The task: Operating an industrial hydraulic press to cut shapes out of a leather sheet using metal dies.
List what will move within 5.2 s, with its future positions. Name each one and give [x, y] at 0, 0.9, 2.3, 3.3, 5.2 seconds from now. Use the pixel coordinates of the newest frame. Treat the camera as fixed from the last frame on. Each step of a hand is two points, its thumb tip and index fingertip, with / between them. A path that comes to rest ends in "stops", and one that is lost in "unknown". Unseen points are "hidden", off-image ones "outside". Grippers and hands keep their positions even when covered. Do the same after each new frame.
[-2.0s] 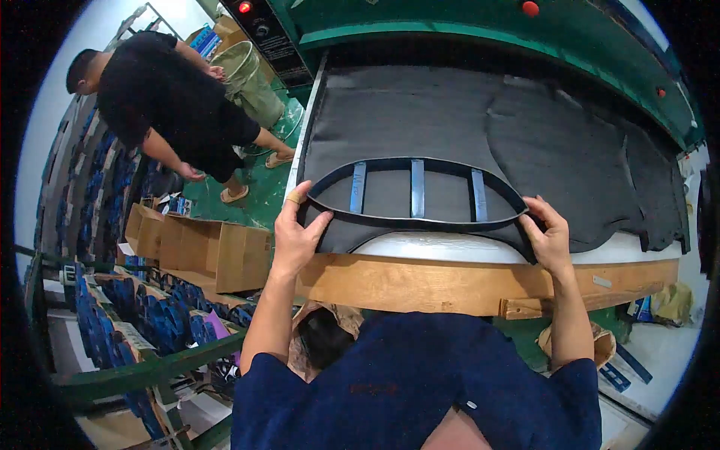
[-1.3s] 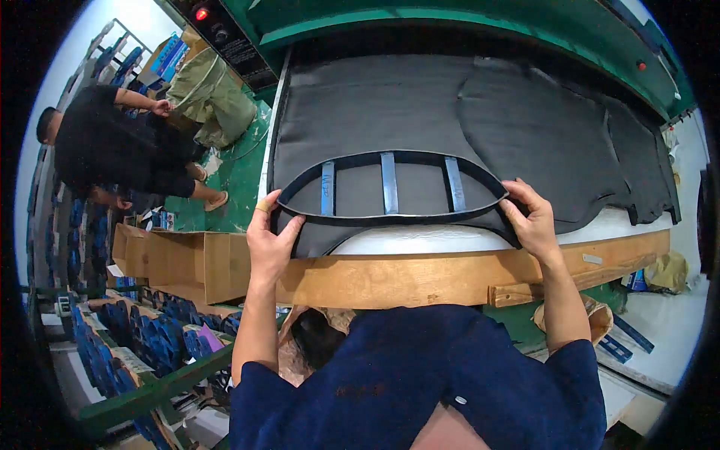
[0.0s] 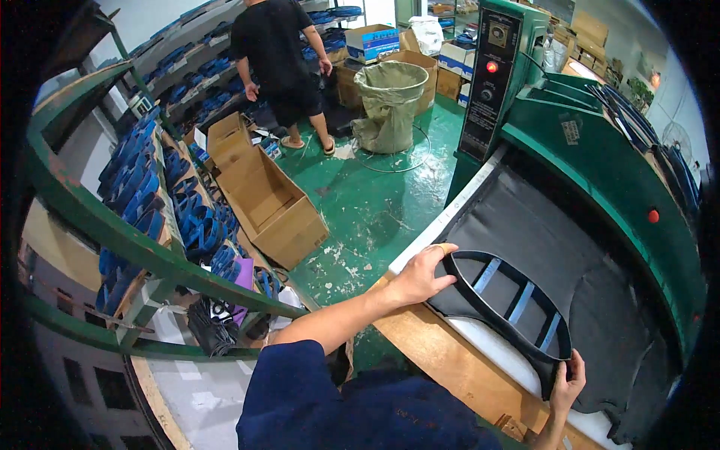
left hand: [453, 279]/[454, 245] [382, 289]/[379, 281] [332, 165]/[331, 161] [180, 119]/[172, 117] unknown
right hand: [562, 366]/[571, 352] [526, 419]/[528, 420] [490, 289]/[496, 290] [287, 128]/[289, 130] [232, 117]/[236, 116]

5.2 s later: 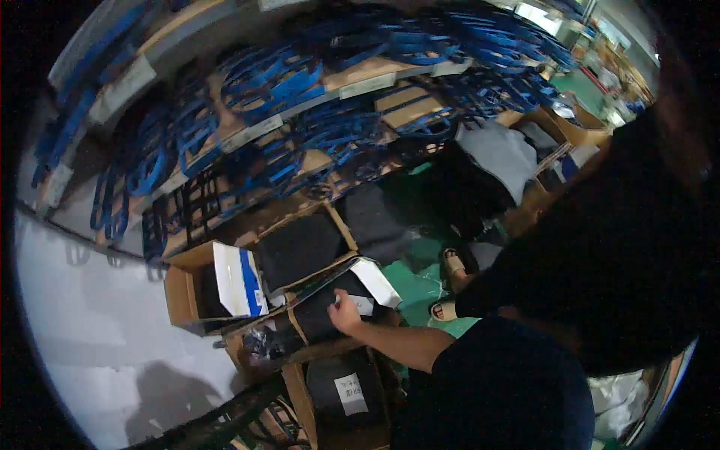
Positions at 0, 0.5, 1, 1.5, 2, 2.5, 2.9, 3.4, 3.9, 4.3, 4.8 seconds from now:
right hand: [329, 305]/[335, 290] [475, 372]/[473, 364] [642, 315]/[650, 308] [604, 357]/[609, 343] [574, 407]/[577, 397] [588, 365]/[587, 356] [558, 369]/[556, 360] [534, 381]/[531, 373] [528, 377]/[522, 370] [499, 377]/[492, 371] [461, 361]/[454, 354]

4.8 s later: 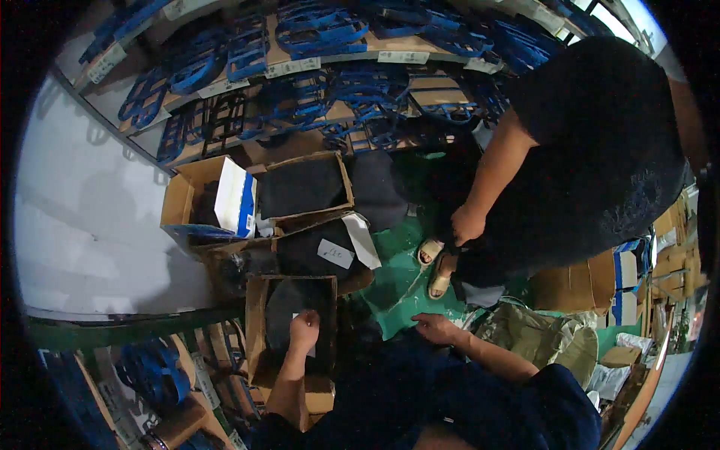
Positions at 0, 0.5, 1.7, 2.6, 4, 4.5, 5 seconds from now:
large rounded blue die with crossbars: hidden hidden [280, 126] [276, 126] [290, 132] [300, 189] [302, 206]
left hand: [315, 316]/[313, 312] [326, 274]/[317, 266] [334, 214]/[327, 213] [310, 120]/[304, 114] [309, 141]/[299, 141] [302, 189]/[297, 189] [306, 201]/[300, 201]
right hand: [418, 326]/[413, 318] [387, 242]/[383, 235] [308, 114]/[307, 112] [303, 101]/[298, 92] [303, 100]/[297, 90] [311, 116]/[305, 109] [307, 146]/[308, 144]

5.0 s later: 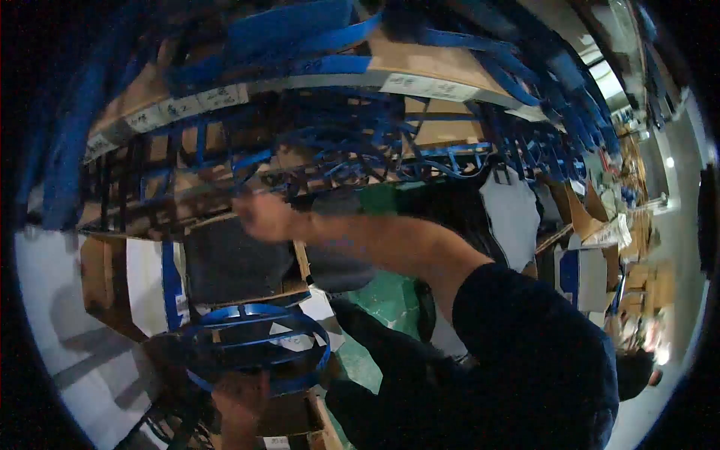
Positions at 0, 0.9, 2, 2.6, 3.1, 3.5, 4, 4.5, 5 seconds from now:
large rounded blue die with crossbars: [257, 346] [475, 417] outside outside hidden hidden hidden hidden hidden
left hand: [265, 369]/[258, 376] [491, 448]/[487, 449] outside outside outside unknown
right hand: [256, 211]/[257, 205] [472, 422]/[459, 424] outside unknown

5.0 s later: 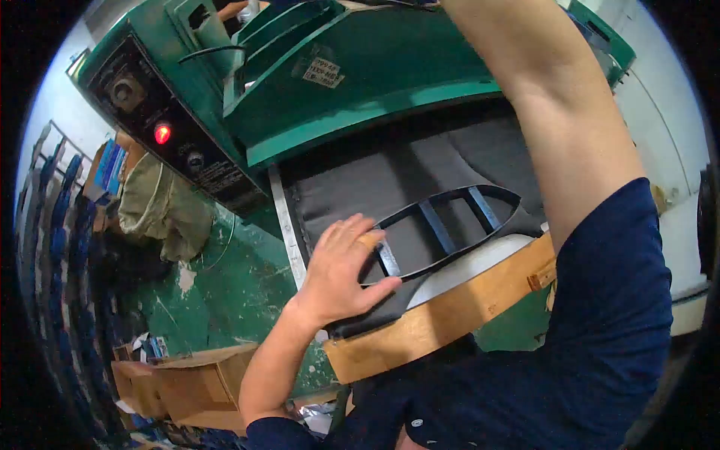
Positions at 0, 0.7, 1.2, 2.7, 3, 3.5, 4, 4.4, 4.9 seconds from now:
narrow pointed oval metal die: [436, 231] [451, 224] outside hidden hidden hidden hidden hidden hidden
black leather piece: [501, 152] [501, 152] [501, 152] [501, 152] [501, 152] [537, 154] [550, 148] [550, 141] [540, 152]
left hand: [390, 279]/[383, 235] [417, 281]/[406, 276] [440, 14]/[416, 20] [534, 229]/[507, 237] [529, 220]/[505, 227] [521, 207]/[508, 194] [518, 204]/[511, 185] [514, 203]/[510, 185] [519, 202]/[516, 203]
right hand: outside outside outside [622, 42]/[610, 33] [582, 165]/[576, 164] [541, 187]/[526, 175] [546, 191]/[531, 168] [531, 189]/[522, 167] [507, 131]/[504, 119]

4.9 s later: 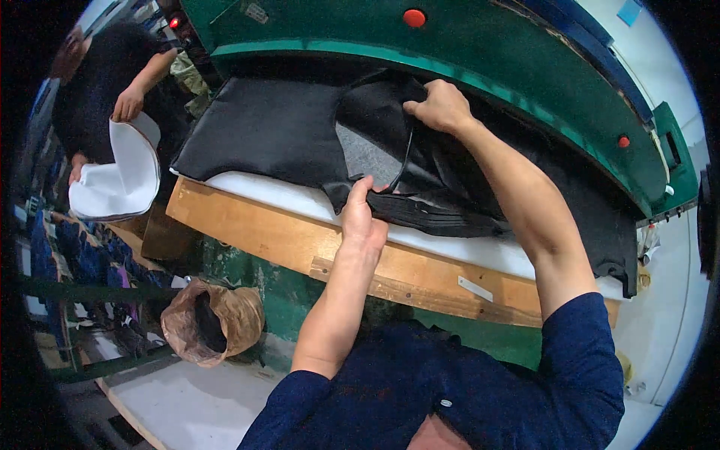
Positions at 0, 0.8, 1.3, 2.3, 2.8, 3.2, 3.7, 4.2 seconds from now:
black leather piece: [444, 152] [455, 166] [472, 162] [465, 173] [460, 166] [443, 169] [466, 221] [446, 259]
left hand: [367, 177]/[369, 180] [422, 210]/[419, 209] [426, 202]/[411, 202] [383, 112]/[389, 129] [380, 111]/[379, 112] [365, 126]/[365, 126] [370, 200]/[363, 178] [352, 335]/[337, 316]
right hand: [408, 107]/[425, 102] [408, 96]/[422, 94] [419, 79]/[432, 76] [386, 145]/[394, 133] [465, 196]/[439, 184] [529, 184]/[522, 180] [543, 219]/[537, 211] [522, 217]/[526, 203]

